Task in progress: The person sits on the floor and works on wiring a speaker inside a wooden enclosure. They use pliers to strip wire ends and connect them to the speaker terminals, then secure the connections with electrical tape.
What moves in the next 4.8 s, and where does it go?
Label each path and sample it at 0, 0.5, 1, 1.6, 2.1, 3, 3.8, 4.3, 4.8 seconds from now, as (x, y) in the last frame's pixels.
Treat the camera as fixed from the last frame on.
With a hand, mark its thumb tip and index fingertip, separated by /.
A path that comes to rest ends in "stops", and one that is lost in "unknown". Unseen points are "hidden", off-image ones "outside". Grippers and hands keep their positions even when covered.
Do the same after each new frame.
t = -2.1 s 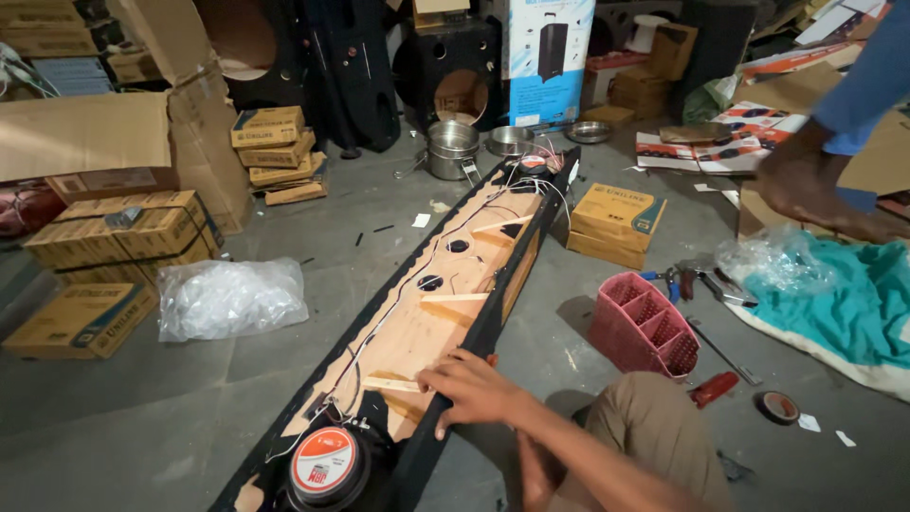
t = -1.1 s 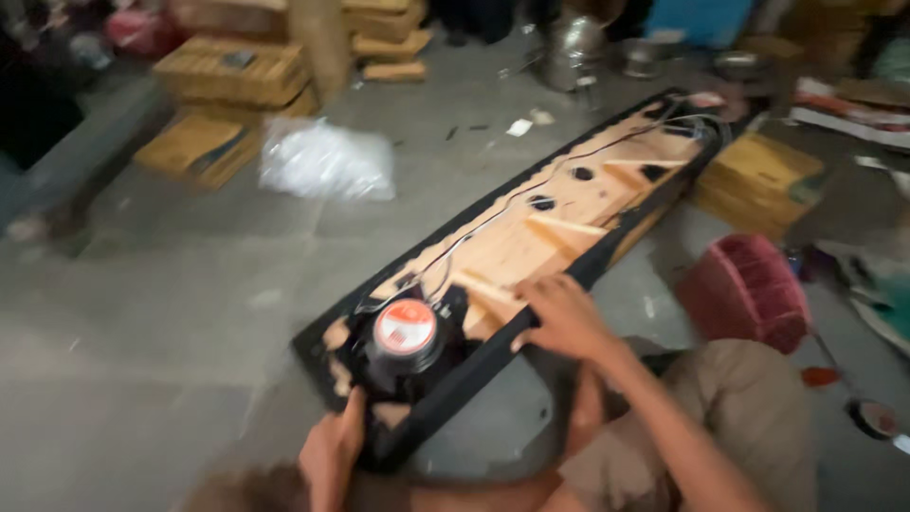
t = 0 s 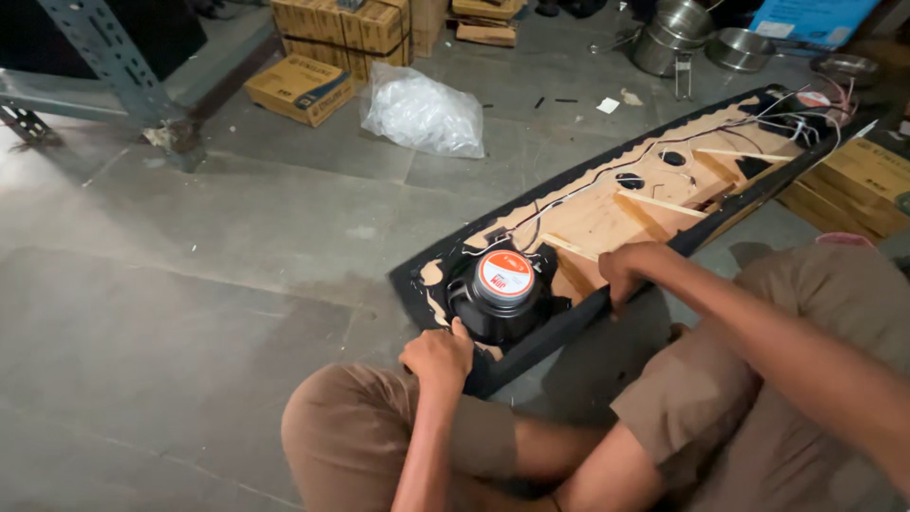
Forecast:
long wooden speaker enclosure with black edges: (614, 225) (643, 227) stops
white speaker wire: (486, 245) (487, 269) (516, 257) (515, 252) (510, 210) (495, 219) (481, 210) (491, 218) (486, 204)
dark cordless drill: hidden hidden hidden hidden hidden (891, 408) (895, 443) outside outside
left hand: (457, 321)/(440, 348) (481, 272)/(469, 260) (510, 252)/(522, 238) (530, 218)/(526, 208) (537, 215)/(529, 213) (543, 219)/(536, 219) (547, 216)/(545, 220) (553, 215)/(547, 225) (550, 206)/(542, 221)
right hand: (614, 320)/(614, 269) (550, 265)/(534, 257) (577, 272)/(557, 267) (616, 251)/(610, 244) (645, 199)/(639, 189) (841, 421)/(897, 429) (862, 477)/outside (890, 471)/outside (869, 452)/outside

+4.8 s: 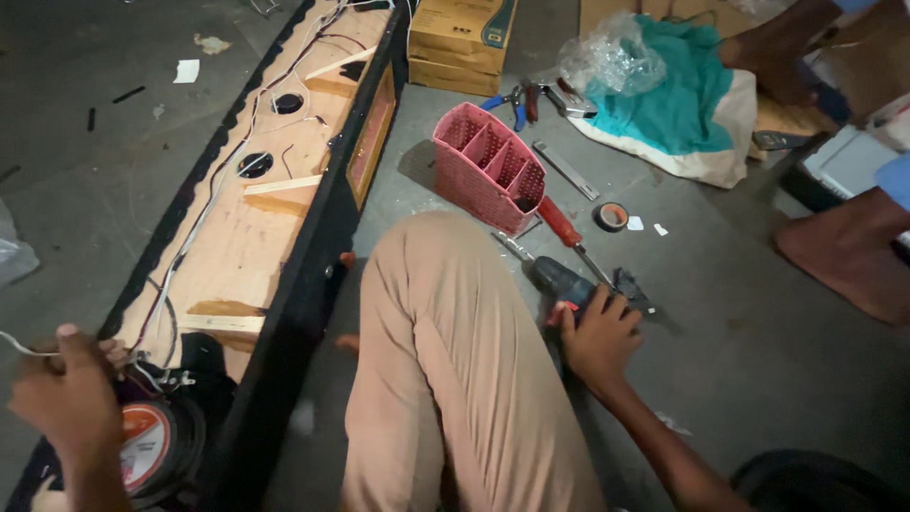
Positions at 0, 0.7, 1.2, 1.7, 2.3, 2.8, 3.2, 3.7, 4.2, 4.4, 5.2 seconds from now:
blue-handled wire stripper pliers: (509, 102) (509, 102) (527, 106) (591, 98) (400, 184) (146, 298) (113, 314) (59, 367) (42, 345) (36, 356) (74, 342)
roll of black electrical tape: (611, 216) (611, 216) (611, 216) (611, 216) (403, 249) (245, 274) (238, 290) stops
white speaker wire: (31, 351) (32, 340) (77, 368) (87, 319) (43, 333) outside outside (10, 403) (20, 388) (5, 391) (33, 382)
left hand: (69, 335)/(91, 352) (19, 337)/(83, 341) (83, 327)/(108, 331) (84, 324)/(102, 328) (23, 334)/(19, 320) outside outside outside/(8, 390) (9, 391)/(21, 383) outside/(0, 385) outside
right hand: (562, 307)/(605, 287) (552, 286)/(589, 268) (530, 119)/(541, 105) (592, 120)/(597, 114) (599, 213)/(602, 201) (224, 273)/(222, 247) (164, 312)/(116, 300) (60, 375)/(35, 374) (37, 363)/(48, 358) (36, 374)/(36, 367) (67, 343)/(72, 342)

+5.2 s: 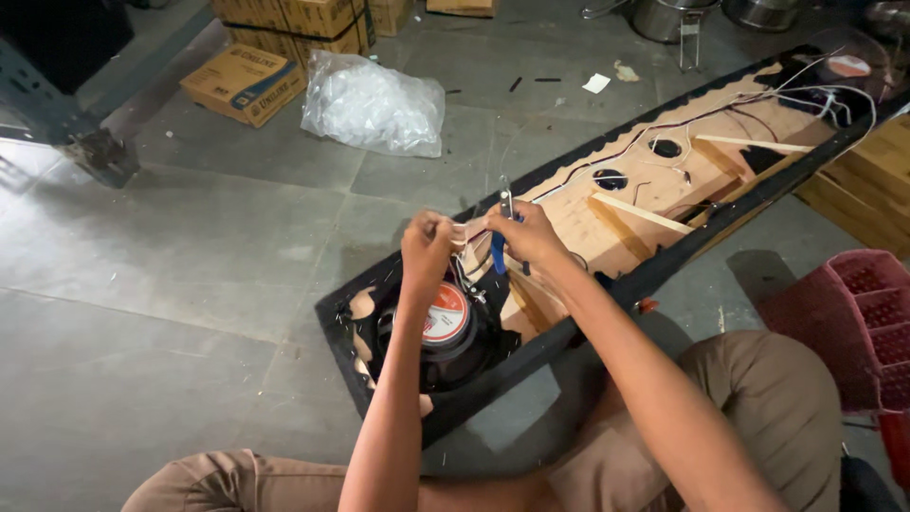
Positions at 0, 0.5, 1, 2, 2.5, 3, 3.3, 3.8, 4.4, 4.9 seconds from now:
blue-handled wire stripper pliers: (505, 225) (584, 180) (576, 205) (518, 165) (508, 166) (509, 168) (511, 170) (508, 170) (507, 175) (502, 184)
white speaker wire: (464, 230) (465, 222) (483, 222) (494, 182) (488, 180) (491, 184) (493, 183) (488, 186) stops
left hand: (442, 219)/(448, 223) (473, 221)/(457, 217) (471, 229)/(466, 227) (499, 186)/(502, 183) (499, 183)/(500, 185) (499, 191)/(494, 189) (498, 189)/(497, 188) (497, 189)/(500, 192) (497, 193)/(501, 195) (500, 196)/(503, 198)
right hand: (493, 221)/(493, 222) (583, 183)/(584, 159) (582, 194)/(581, 179) (511, 179)/(513, 177) (504, 181)/(505, 170) (502, 188)/(513, 154) (500, 187)/(511, 154) (499, 189)/(508, 152) (502, 192)/(507, 149) (497, 195)/(499, 156)

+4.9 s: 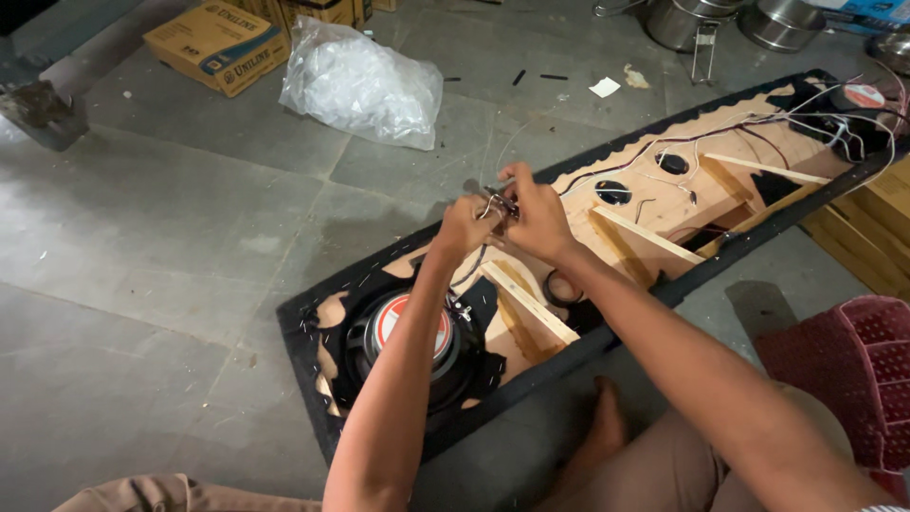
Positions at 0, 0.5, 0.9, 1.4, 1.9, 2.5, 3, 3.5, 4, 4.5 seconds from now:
blue-handled wire stripper pliers: (508, 206) (513, 192) (511, 197) (506, 203) (513, 201) (502, 213) (570, 217) (570, 217) (570, 217) (541, 215)
white speaker wire: (489, 206) (485, 205) (483, 204) (487, 204) (487, 205) (485, 208) (488, 214) (486, 207) (482, 218) (477, 222)
left hand: (500, 213)/(504, 215) (492, 217)/(497, 210) (494, 211)/(497, 209) (495, 209)/(497, 215) (497, 211)/(499, 217) (495, 216)/(495, 227) (489, 209)/(491, 220) (491, 209)/(493, 224) (481, 207)/(475, 218) (470, 217)/(462, 190)
right hand: (498, 215)/(506, 172) (504, 208)/(516, 173) (501, 209)/(514, 174) (497, 210)/(509, 176) (500, 211)/(510, 174) (493, 223)/(498, 190) (514, 211)/(517, 195) (495, 216)/(488, 190) (507, 202)/(508, 182) (535, 227)/(560, 195)

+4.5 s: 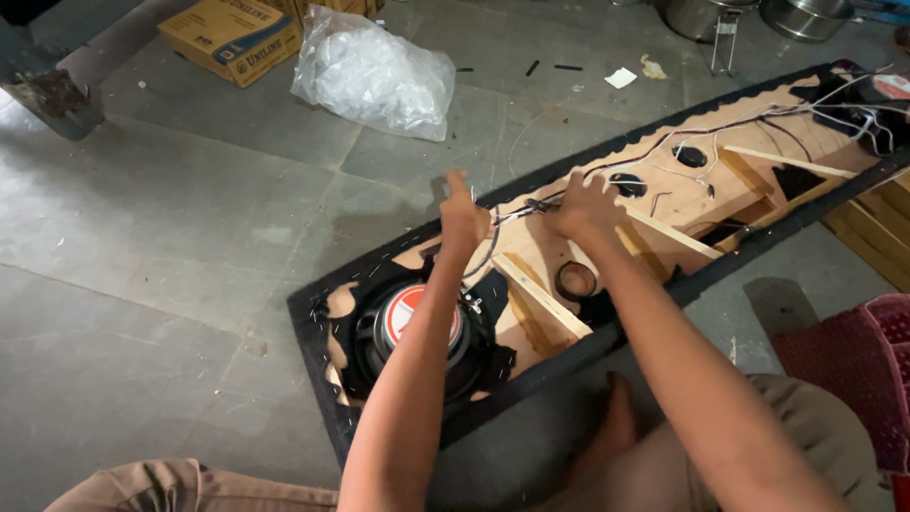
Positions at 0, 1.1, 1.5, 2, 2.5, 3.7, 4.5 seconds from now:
blue-handled wire stripper pliers: (552, 206) (541, 193) (515, 207) (514, 208) (534, 213) (573, 184) (532, 177)
white speaker wire: (486, 213) (499, 205) (493, 202) (496, 204) (503, 207) (489, 213) (476, 180)
left hand: (479, 209)/(471, 181) (491, 209)/(499, 211) (489, 205)/(495, 204) (494, 205)/(495, 207) (527, 213)/(502, 221) (489, 208)/(483, 215) (477, 180)/(482, 188)
right hand: (545, 219)/(571, 186) (546, 209)/(545, 192) (535, 228)/(522, 202) (530, 229)/(524, 204) (528, 219)/(531, 210) (553, 212)/(551, 169) (532, 197)/(521, 164)

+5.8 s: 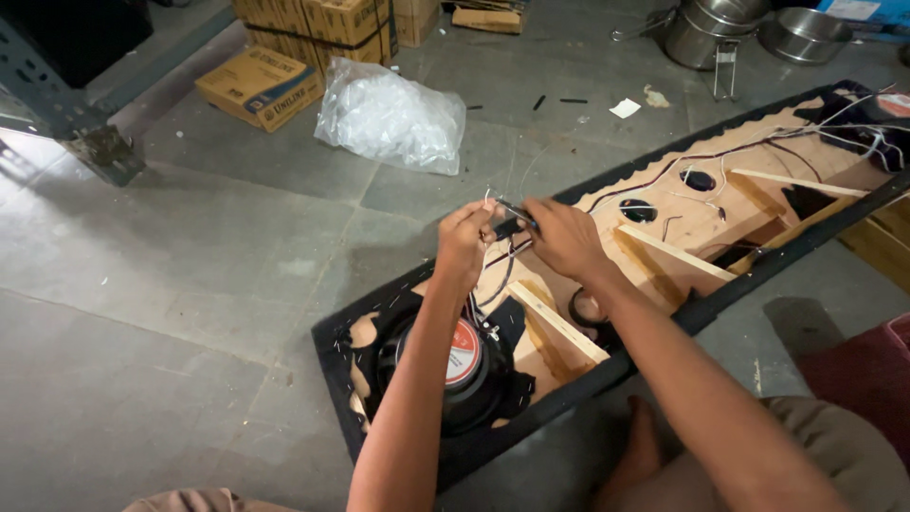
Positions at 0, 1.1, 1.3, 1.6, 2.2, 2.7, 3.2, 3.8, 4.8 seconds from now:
blue-handled wire stripper pliers: (520, 215) (522, 221) (540, 208) (556, 185) (567, 218) (587, 240) (609, 263) hidden hidden
white speaker wire: (488, 202) (492, 211) (491, 213) (475, 197) (491, 201) (472, 209) (514, 226) (478, 226) (510, 243)
left hand: (490, 207)/(497, 205) (517, 215)/(494, 236) (508, 206)/(490, 231) (490, 195)/(485, 208) (491, 199)/(498, 201) (476, 207)/(479, 207) (519, 225)/(516, 234) (480, 229)/(471, 230) (512, 239)/(494, 250)
right hand: (523, 222)/(527, 210) (511, 227)/(515, 216) (528, 208)/(533, 202) (559, 197)/(562, 174) (566, 235)/(578, 213) (538, 246)/(529, 212) (523, 239)/(525, 236) (534, 239)/(558, 219) (586, 260)/(588, 255)

